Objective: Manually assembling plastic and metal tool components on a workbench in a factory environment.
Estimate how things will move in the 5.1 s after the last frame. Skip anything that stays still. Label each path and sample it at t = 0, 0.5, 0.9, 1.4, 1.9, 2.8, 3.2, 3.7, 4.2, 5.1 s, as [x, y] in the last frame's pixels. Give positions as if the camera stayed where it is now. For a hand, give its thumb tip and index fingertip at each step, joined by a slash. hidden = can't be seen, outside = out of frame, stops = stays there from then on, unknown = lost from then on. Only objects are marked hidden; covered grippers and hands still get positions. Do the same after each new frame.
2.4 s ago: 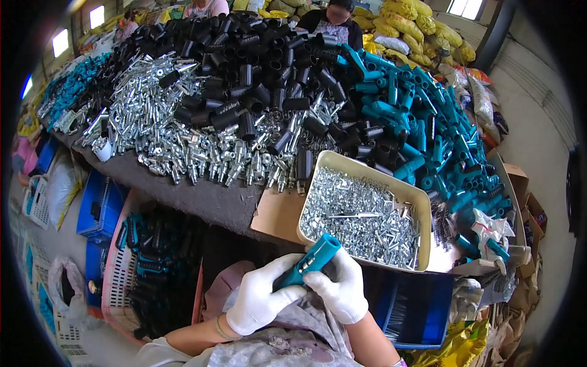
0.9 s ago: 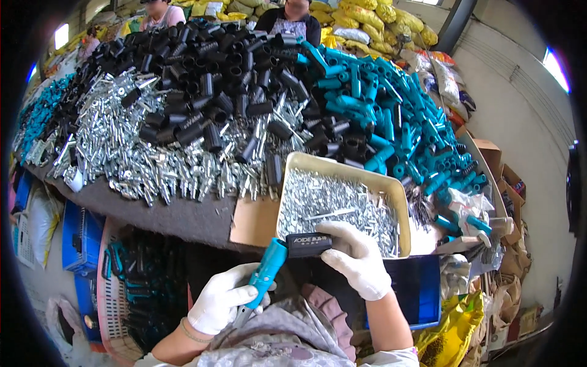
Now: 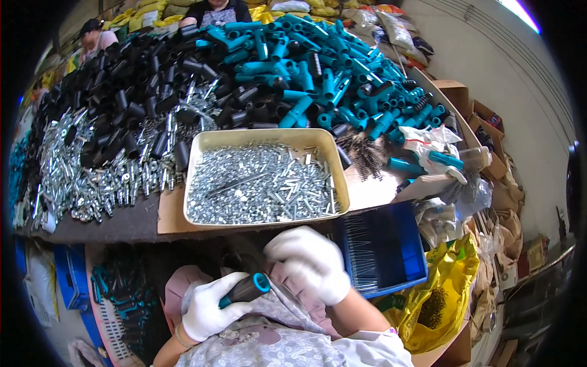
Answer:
teal tool barrel with metal tube: [240, 292] [250, 289] [249, 283] [242, 275] [245, 271] [241, 273] [220, 265] [220, 287] [224, 283] [203, 310]
black plastic sleeve: [246, 289] [256, 286] [255, 280] [248, 271] [252, 268] [250, 268] [229, 260] [230, 282] [235, 272] [218, 304]
large dark coil spring: hidden [372, 157] [370, 168] [371, 177] [305, 231] [278, 250] [255, 241] [260, 263] [254, 249] hidden
teal pistol-grip handle: hidden hidden hidden hidden hidden hidden [264, 70] [244, 98] [304, 221] [260, 294]
left hand: [254, 307]/[245, 276] [263, 304]/[254, 273] [264, 298]/[253, 267] [259, 290]/[246, 258] [261, 287]/[249, 255] [260, 289]/[248, 252] [241, 279]/[226, 245] [241, 302]/[227, 263] [244, 293]/[230, 261] [223, 323]/[216, 287]
right hand: [282, 266]/[275, 255] [360, 170]/[368, 168] [365, 172]/[371, 170] [364, 179]/[371, 175] [327, 236]/[325, 228] [300, 89]/[301, 85] [268, 71]/[287, 64] [255, 100]/[265, 84] [286, 235]/[255, 223] [262, 305]/[232, 282]

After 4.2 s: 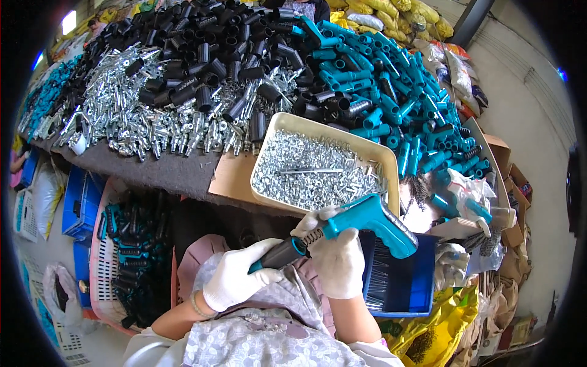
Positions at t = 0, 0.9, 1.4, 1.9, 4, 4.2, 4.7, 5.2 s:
teal tool barrel with metal tube: [266, 261] [235, 282] [247, 278] [244, 274] [274, 249] [263, 251] [271, 264] [277, 280]
black plastic sleeve: [281, 254] [254, 281] [268, 282] hidden [279, 281] [277, 284] hidden hidden
teal pistol-grip handle: [371, 223] [303, 280] [293, 285] hidden [285, 298] [287, 304] [342, 269] [322, 275]
silver nozzle fitting: hidden hidden hidden hidden [183, 136] [190, 140] [228, 247] [242, 268]
left hand: [284, 276]/[277, 242] [250, 301]/[254, 264] [251, 294]/[264, 273] [240, 285]/[239, 264] [200, 151]/[197, 140] [197, 150]/[192, 140] [233, 240]/[235, 238] [238, 279]/[248, 266]
right hand: [355, 231]/[323, 213] [299, 292]/[280, 263] [299, 289]/[280, 274] [331, 227]/[330, 209] [268, 263]/[261, 252] [262, 263]/[252, 240] [271, 274]/[263, 245] [267, 284]/[262, 271]

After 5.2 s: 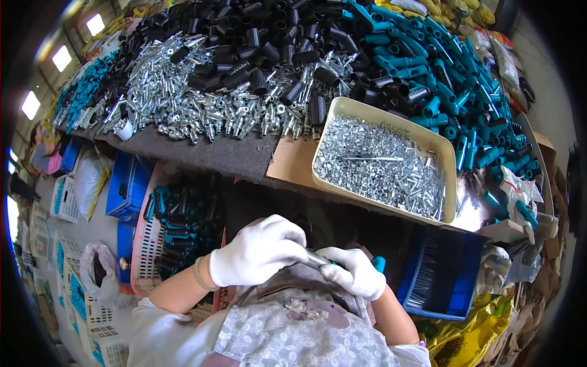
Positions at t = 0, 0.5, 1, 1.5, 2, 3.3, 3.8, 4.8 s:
teal tool barrel with metal tube: [330, 266] [332, 265] [335, 264] [331, 262] [338, 279] [329, 261] [344, 264] hidden
teal pistol-grip handle: [376, 265] [389, 269] [393, 265] [398, 265] [382, 259] [395, 264] [337, 284] [305, 246]
silver nozzle fitting: [298, 252] [285, 244] [285, 245] [289, 246] [302, 279] [281, 240] [360, 216] hidden
left hand: [292, 263]/[304, 250] [288, 259]/[292, 236] [289, 262]/[298, 239] [292, 256]/[302, 241] [288, 283]/[309, 274] [288, 256]/[294, 230] [301, 282]/[320, 222] [309, 255]/[306, 239]
right hand: [320, 269]/[316, 256] [318, 271]/[318, 254] [320, 272]/[317, 256] [320, 270]/[321, 250] [328, 285]/[317, 274] [314, 269]/[317, 248] [354, 259]/[329, 249] [309, 198]/[308, 195]

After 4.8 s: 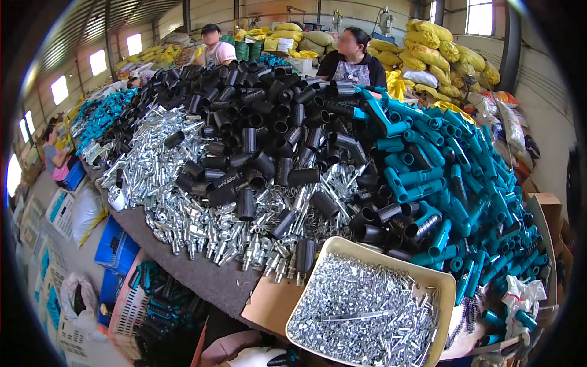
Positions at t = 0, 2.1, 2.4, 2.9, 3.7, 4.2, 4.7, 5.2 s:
teal tool barrel with metal tube: hidden [273, 347] [190, 297] hidden hidden hidden hidden hidden
teal pistol-grip handle: [283, 359] [260, 349] [156, 308] hidden hidden hidden hidden hidden
metal piston rod: hidden hidden hidden hidden hidden [344, 187] [354, 179] [286, 327]
hollow steel cylinder: hidden hidden hidden hidden hidden hidden [355, 186] [325, 345]
left hand: outside/[285, 352] [270, 358]/[269, 341] [162, 329]/[154, 298] [206, 293]/[197, 276] [276, 295]/[281, 285] [280, 295]/[281, 288] [276, 290]/[277, 283] [270, 348]/[276, 333]
right hand: [299, 300]/[298, 296] [317, 329]/[318, 323] [340, 342]/[335, 338] [323, 343]/[319, 338] [358, 223]/[349, 215] [339, 208]/[344, 200] [349, 190]/[350, 184] [327, 347]/[325, 337]

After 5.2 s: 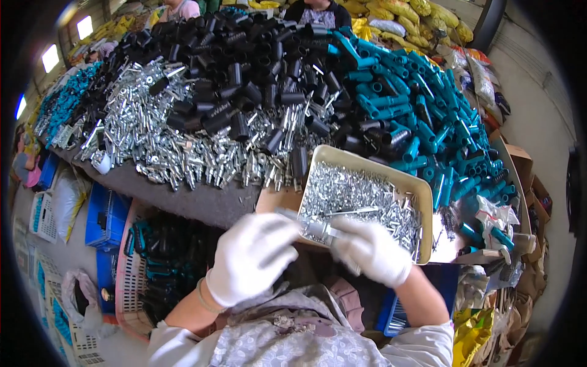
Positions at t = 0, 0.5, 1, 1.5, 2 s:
metal piston rod: [298, 221] [294, 252] [304, 265] [273, 281] [270, 249]
hollow steel cylinder: [334, 236] [324, 284] [320, 285] [293, 280] [289, 264]
left hand: [287, 247]/[293, 224] [292, 269]/[296, 247] [316, 289]/[319, 266] [299, 298]/[296, 272] [285, 262]/[277, 244]
right hand: [337, 236]/[331, 230] [314, 290]/[317, 264] [320, 276]/[302, 284] [344, 211]/[340, 203] [364, 215]/[359, 201]

